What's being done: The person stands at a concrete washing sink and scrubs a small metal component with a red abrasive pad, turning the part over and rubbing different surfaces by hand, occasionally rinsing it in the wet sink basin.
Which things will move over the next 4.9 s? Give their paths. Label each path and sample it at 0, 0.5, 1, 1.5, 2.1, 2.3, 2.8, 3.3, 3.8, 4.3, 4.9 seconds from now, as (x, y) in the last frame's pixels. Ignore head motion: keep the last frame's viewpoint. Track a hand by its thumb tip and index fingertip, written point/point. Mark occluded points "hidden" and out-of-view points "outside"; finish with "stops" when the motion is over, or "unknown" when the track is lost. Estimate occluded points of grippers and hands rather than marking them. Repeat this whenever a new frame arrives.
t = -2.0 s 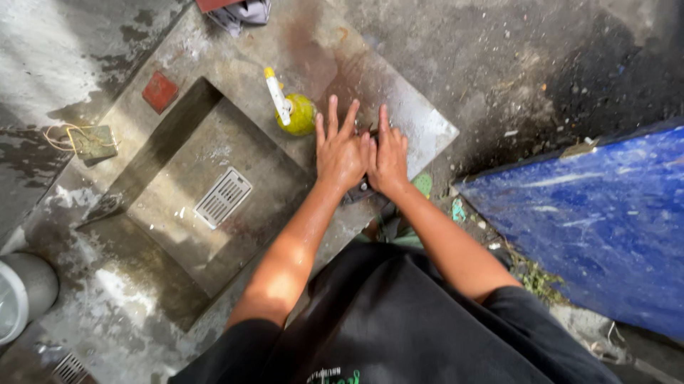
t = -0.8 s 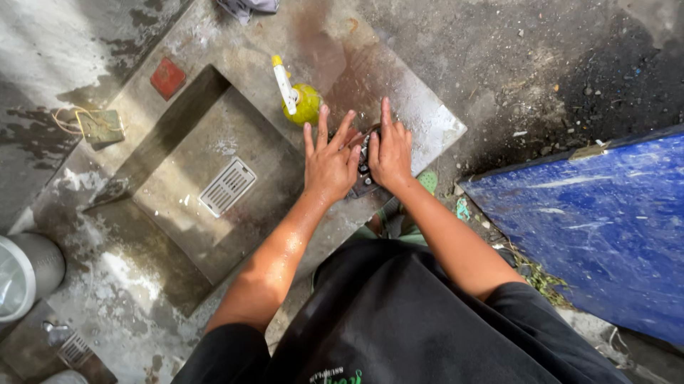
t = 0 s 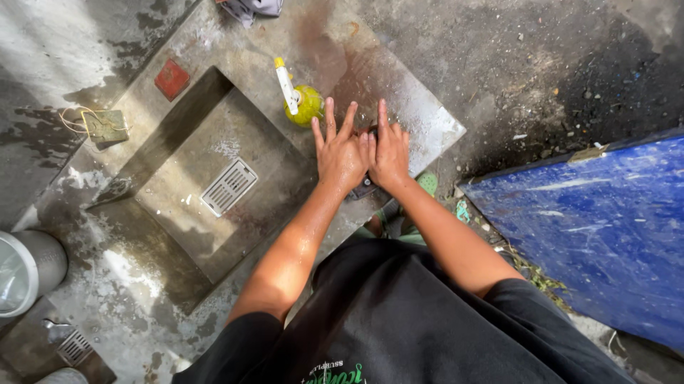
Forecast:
dark metal mechanical component: (366, 167) (363, 165) (369, 165) (363, 162) (358, 172) (354, 175) (357, 172) (358, 173) (359, 175) (364, 183) (353, 177)
thin reddish-brown abrasive pad: (351, 139) (350, 139) (352, 141) (353, 143) (348, 141) (333, 150) (345, 142) (347, 145) (349, 149) (386, 128) hidden
left hand: (361, 142)/(359, 138) (361, 141)/(358, 130) (368, 142)/(365, 139) (363, 141)/(363, 135) (353, 147)/(350, 138) (340, 157)/(344, 144) (353, 154)/(354, 140) (354, 149)/(355, 137) (354, 154)/(353, 143) (377, 122)/(377, 123) (331, 153)/(325, 135)
right hand: (369, 136)/(386, 100) (371, 135)/(387, 101) (370, 132)/(391, 98) (368, 139)/(384, 105) (366, 142)/(381, 107) (366, 140)/(380, 107) (366, 141)/(380, 108) (365, 140)/(380, 106) (366, 141)/(380, 108) (395, 136)/(390, 117) (365, 174)/(368, 154)

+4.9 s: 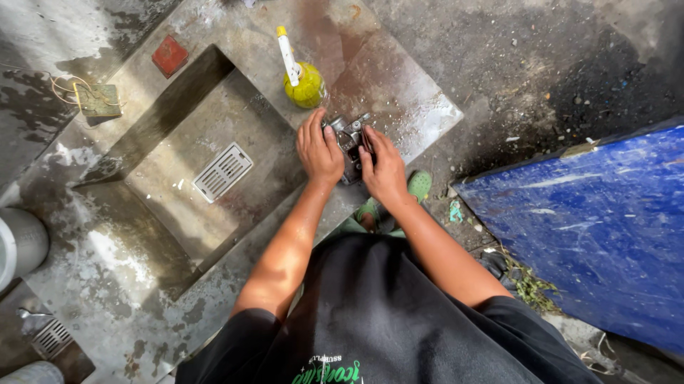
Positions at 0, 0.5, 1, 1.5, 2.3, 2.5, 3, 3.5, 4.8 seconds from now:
dark metal mechanical component: (352, 148) (346, 148) (338, 151) (340, 157) (338, 163) (337, 164) (341, 163) (341, 163) (334, 173)
left hand: (330, 126)/(324, 107) (321, 127)/(319, 111) (295, 117)/(319, 106) (307, 145)/(319, 143) (318, 153)/(321, 142) (323, 155)/(322, 143) (322, 153)/(323, 143) (323, 157)/(323, 146) (325, 166)/(327, 158)
right hand: (364, 149)/(367, 128) (364, 148)/(367, 126) (342, 162)/(337, 135) (341, 177)/(331, 154) (353, 163)/(343, 145) (349, 160)/(342, 144) (363, 147)/(363, 143) (364, 135)/(362, 134) (335, 175)/(325, 163)

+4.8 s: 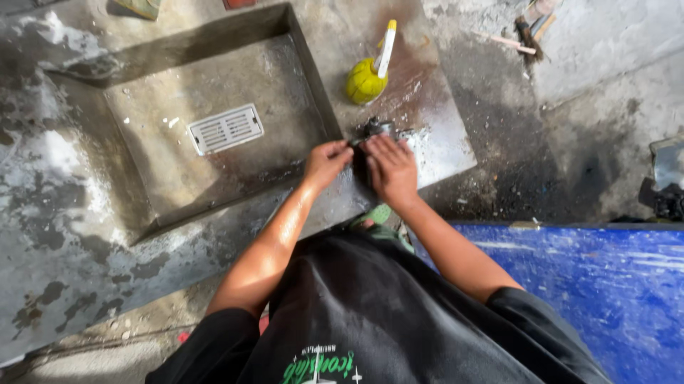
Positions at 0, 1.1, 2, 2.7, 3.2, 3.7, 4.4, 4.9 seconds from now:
dark metal mechanical component: (381, 153) (382, 146) (384, 151) (383, 151) (381, 152) (408, 144) (440, 158) (437, 162)
thin reddish-brown abrasive pad: hidden hidden hidden hidden (345, 148) (370, 140) (370, 143) (380, 151)
left hand: (354, 148)/(354, 141) (378, 175)/(361, 169) (372, 147)/(373, 139) (372, 145)/(371, 139) (341, 144)/(343, 140) (369, 141)/(374, 133) (370, 144)/(374, 138) (383, 152)/(384, 146)
right hand: (371, 157)/(368, 142) (354, 142)/(355, 142) (391, 145)/(397, 122) (391, 147)/(397, 125) (363, 174)/(392, 122) (405, 156)/(411, 129) (479, 156)/(481, 143) (486, 161)/(485, 155)

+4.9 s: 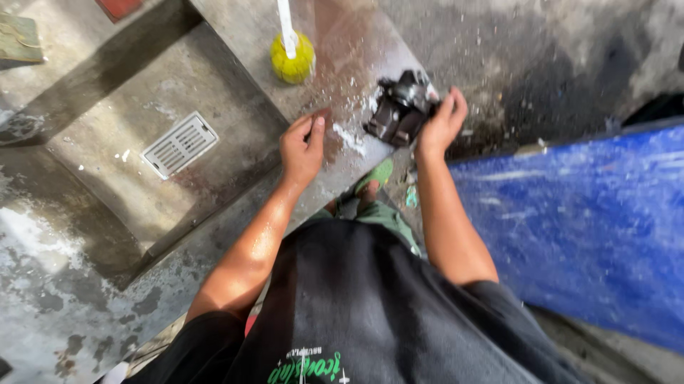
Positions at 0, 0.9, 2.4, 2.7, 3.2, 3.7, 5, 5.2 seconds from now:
dark metal mechanical component: (401, 108) (378, 91) (379, 94) (379, 98) (372, 98) (376, 94) (373, 96) (371, 99)
thin reddish-brown abrasive pad: (320, 118) (356, 112) (378, 115) (368, 105) (350, 87) (357, 75) (353, 73) (354, 86)
left hand: (322, 119)/(325, 111) (364, 129)/(376, 108) (379, 126)/(386, 111) (346, 118)/(350, 102) (367, 95)/(365, 74) stops
right hand: (455, 91)/(453, 83) (418, 60)/(409, 45) (411, 73)/(405, 58) (403, 79)/(403, 62) (386, 100)/(390, 75) (395, 56)/(379, 64) (385, 60)/(375, 64) (383, 63)/(372, 66)

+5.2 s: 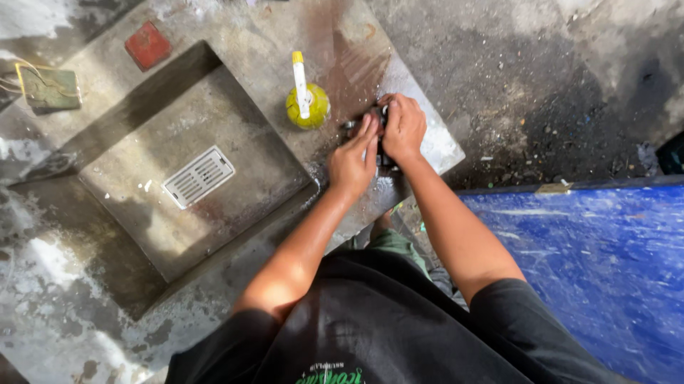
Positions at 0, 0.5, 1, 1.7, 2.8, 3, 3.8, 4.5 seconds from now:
dark metal mechanical component: (382, 139) (377, 142) (376, 142) (379, 142) (374, 151) (374, 156) (374, 150) (382, 146)
thin reddish-brown abrasive pad: (363, 126) (358, 130) (352, 135) (358, 125) (357, 145) (358, 144) (362, 136) (362, 120)
left hand: (376, 134)/(377, 114) (369, 130)/(370, 113) (366, 135)/(364, 119) (374, 138)/(373, 119) (342, 135)/(352, 139) (347, 139)/(353, 136) (360, 143)/(348, 124) (374, 137)/(371, 117)
right hand: (395, 103)/(384, 104) (392, 104)/(381, 106) (391, 105)/(380, 107) (392, 105)/(382, 106) (386, 110)/(376, 112) (386, 112)/(379, 108) (381, 146)/(390, 142) (392, 111)/(377, 99)

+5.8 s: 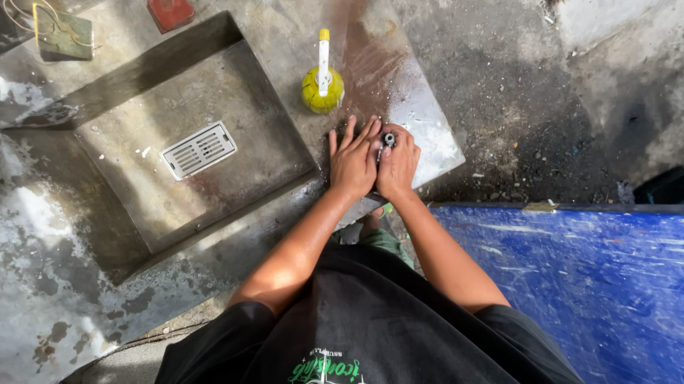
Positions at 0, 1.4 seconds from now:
left hand: (373, 148)/(376, 126) (367, 165)/(369, 148)
right hand: (385, 146)/(385, 127) (397, 135)/(380, 138)

